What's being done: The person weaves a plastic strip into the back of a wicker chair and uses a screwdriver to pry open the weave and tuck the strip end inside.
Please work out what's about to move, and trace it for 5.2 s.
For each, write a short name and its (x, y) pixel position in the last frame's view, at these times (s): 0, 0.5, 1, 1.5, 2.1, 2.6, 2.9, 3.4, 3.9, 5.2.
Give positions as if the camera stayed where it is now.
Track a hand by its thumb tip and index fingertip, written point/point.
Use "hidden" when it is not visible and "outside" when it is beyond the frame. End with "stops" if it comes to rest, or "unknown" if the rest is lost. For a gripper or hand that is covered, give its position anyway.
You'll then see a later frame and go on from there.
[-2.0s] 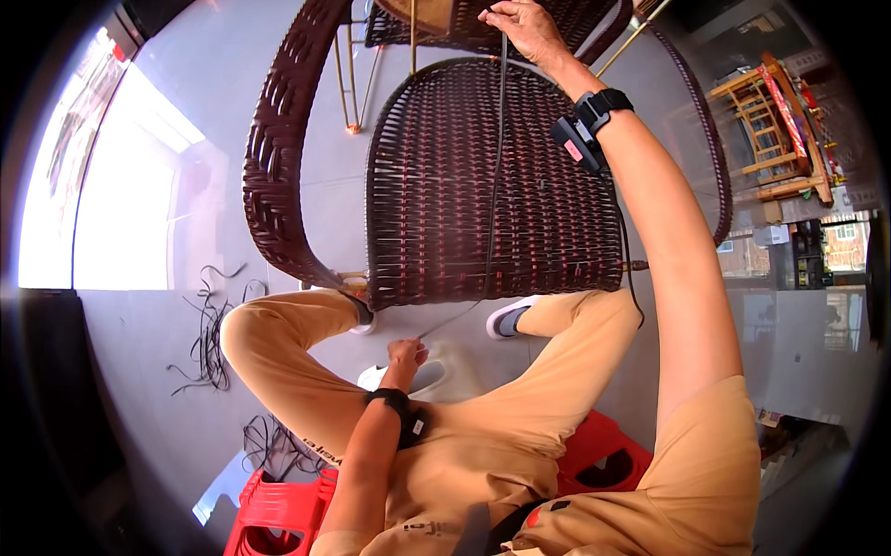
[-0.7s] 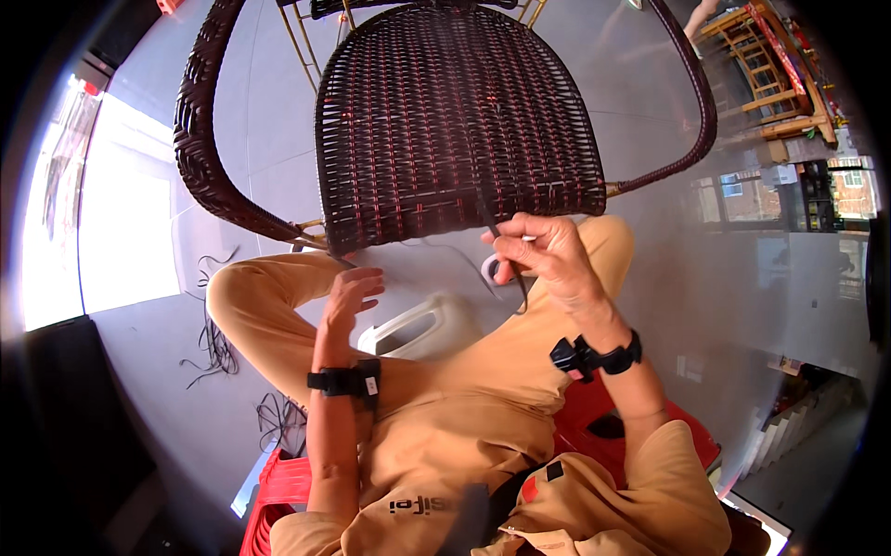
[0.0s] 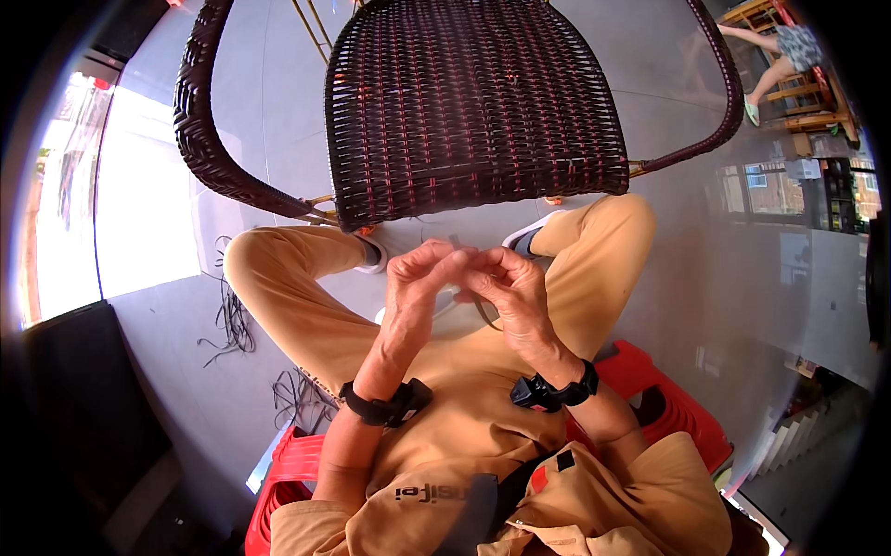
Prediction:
dark plastic weaving strip: (476, 299) (501, 283) (505, 314) (454, 280) (423, 275) (432, 262) (464, 279) (483, 293) (474, 315) (439, 282)
small dark blue cutting tool: hidden hidden hidden hidden hidden hidden hidden (676, 515) (678, 499) (469, 291)
left hand: (461, 254)/(466, 252) (500, 286)/(505, 284) (498, 327)/(504, 322) (485, 343)/(487, 342) (472, 335)/(473, 334) (428, 284)/(432, 292) (450, 275)/(457, 280) (460, 270)/(469, 271) (473, 281)/(479, 286) (432, 286)/(434, 287)
right hand: (468, 267)/(461, 258) (506, 275)/(504, 277) (513, 311)/(514, 311) (504, 335)/(503, 335) (495, 331)/(497, 331) (541, 298)/(539, 294) (536, 319)/(534, 314) (703, 497)/(702, 495) (674, 500)/(676, 504) (469, 281)/(472, 304)

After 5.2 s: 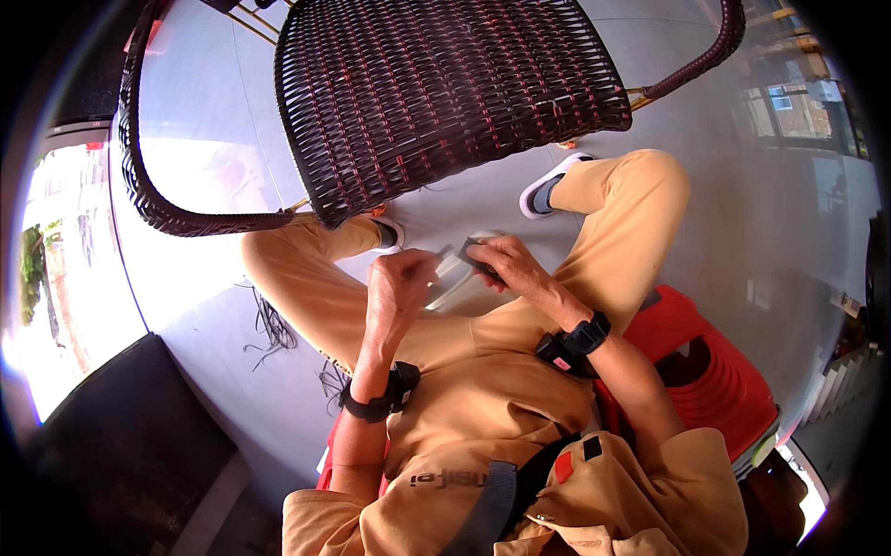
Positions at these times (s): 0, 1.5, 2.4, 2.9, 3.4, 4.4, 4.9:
dark plastic weaving strip: (440, 254) (444, 257) (475, 246) (492, 239) (466, 282) (436, 278) (479, 315)
small dark blue cutting tool: (476, 257) hidden (594, 268) (726, 467) hidden hidden hidden
left hand: (431, 260)/(436, 260) (435, 263)/(435, 260) (437, 258)/(441, 248) (457, 276)/(455, 271) (471, 315)/(470, 309) (470, 319)/(471, 313) (475, 323)/(477, 317)

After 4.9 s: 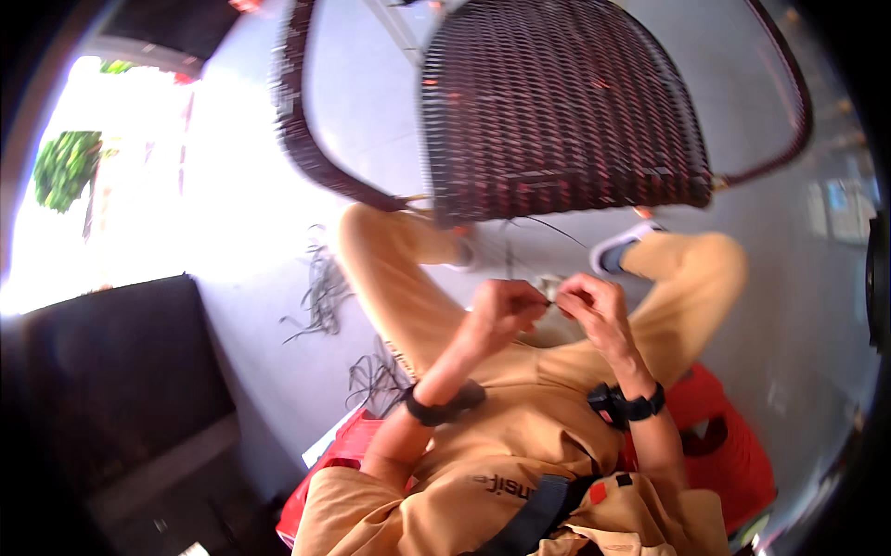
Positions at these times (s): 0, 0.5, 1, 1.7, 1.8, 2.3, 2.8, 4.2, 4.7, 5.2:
dark brown wicker chair with gold frame: (554, 118) (554, 118) (554, 118) (554, 118) (554, 118) (554, 118) (554, 118) (563, 123) (568, 132) (574, 98)
dark plastic weaving strip: (546, 302) (540, 287) (539, 279) (544, 281) (546, 279) (542, 276) (538, 282) (435, 265) (459, 268) (406, 271)
left hand: (541, 308)/(542, 304) (531, 298)/(531, 298) (541, 301)/(539, 304) (551, 299)/(548, 300) (551, 300)/(547, 301) (546, 288)/(544, 286) (530, 241)/(529, 245) (369, 202)/(389, 207) (353, 209)/(376, 214) (313, 121)/(341, 161)
right hand: (560, 295)/(560, 298) (591, 266)/(582, 268) (558, 287)/(555, 289) (562, 281)/(559, 286) (563, 281)/(559, 288) (554, 295)/(546, 285) (605, 240)/(606, 222) (708, 183)/(706, 183) (715, 212)/(717, 205) (736, 168)/(743, 187)

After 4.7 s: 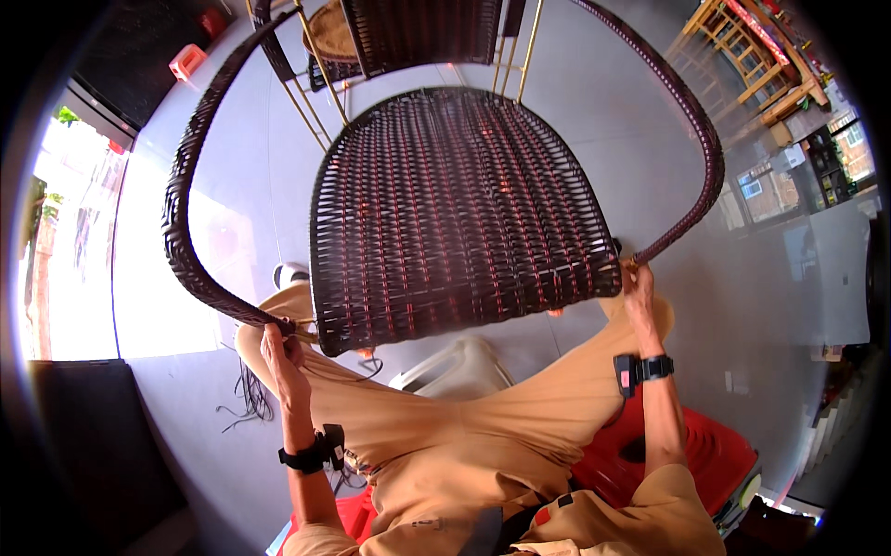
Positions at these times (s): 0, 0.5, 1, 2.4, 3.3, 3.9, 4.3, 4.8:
dark brown wicker chair with gold frame: (457, 222) (460, 198) (442, 183) (442, 179) (426, 193) (436, 196) (453, 201) (452, 208)
dark plastic weaving strip: (369, 368) (319, 380) (264, 331) (332, 399) (320, 411) (329, 412) (272, 366) (358, 345)
left hand: (263, 322)/(285, 324) (215, 243)/(245, 278) (217, 211)/(242, 248) (239, 268)/(262, 279) (240, 294)/(261, 315) (234, 286)/(252, 305) (190, 311)/(196, 295) (314, 318)/(340, 325)
right hand: (619, 262)/(621, 254) (634, 219)/(644, 234) (628, 188)/(638, 205) (619, 241)/(642, 234) (624, 258)/(653, 245) (627, 255)/(650, 253) (625, 259)/(649, 257) (623, 258)/(642, 259)

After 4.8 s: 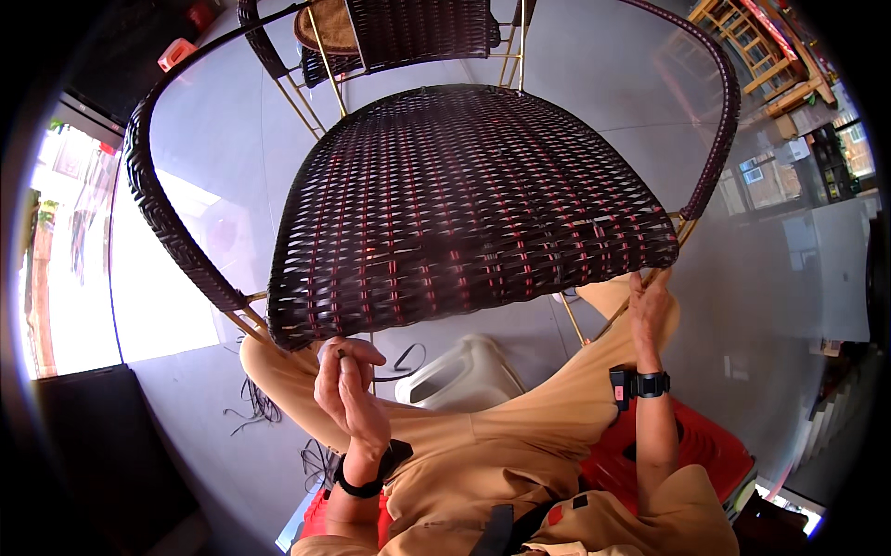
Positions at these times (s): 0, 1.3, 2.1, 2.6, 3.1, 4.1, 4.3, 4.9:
dark brown wicker chair with gold frame: (466, 215) (466, 212) (466, 210) (468, 224) (458, 214) (459, 213) (459, 218) (470, 197)
dark plastic weaving strip: (390, 377) (472, 342) (488, 332) (498, 354) (490, 352) (484, 342) (492, 359) (475, 340)
left hand: (343, 352)/(370, 357) (419, 278)/(405, 253) (399, 264)/(419, 247) (424, 300)/(416, 275) (403, 288)/(407, 268) (450, 347)/(477, 365) (466, 340)/(486, 346) (477, 311)/(483, 299)
right hand: (636, 267)/(655, 268) (635, 275)/(657, 267) (634, 275)/(658, 268) (633, 285)/(651, 273) (642, 260)/(671, 230) (699, 234)/(693, 217) (704, 227)/(689, 218) (717, 134)/(719, 135)

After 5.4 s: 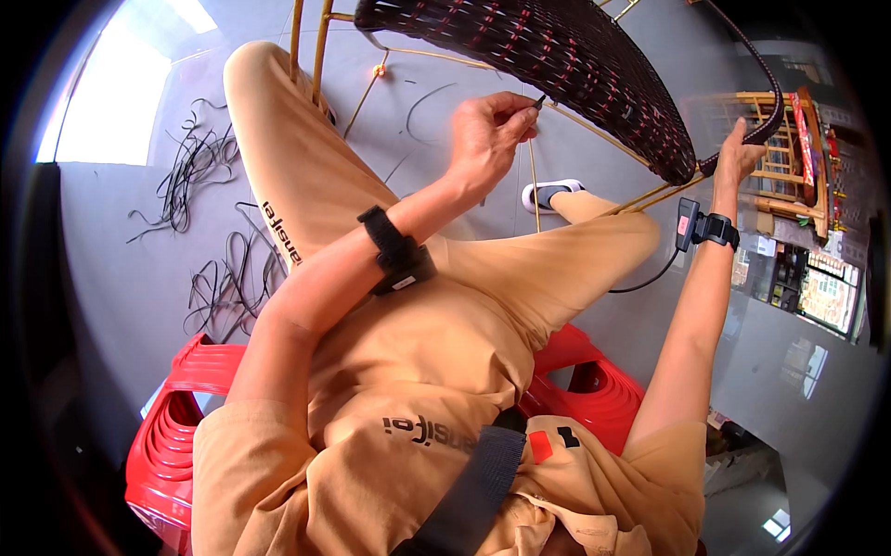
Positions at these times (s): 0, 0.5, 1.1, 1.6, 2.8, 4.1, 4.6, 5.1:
dark brown wicker chair with gold frame: (571, 58) (584, 62) (581, 65) (584, 72) (549, 78) (521, 62) (517, 62) (525, 57)
dark plastic weaving strip: (537, 106) (537, 101) (531, 99) (442, 143) (528, 145) (474, 80) (475, 81) (464, 79)
left hand: (534, 110)/(538, 107) (534, 104)/(538, 98) (532, 99)/(533, 94) (526, 94)/(528, 92) (544, 104)/(534, 97) (529, 99)/(525, 96) (535, 95)/(534, 95) (526, 100)/(526, 97)

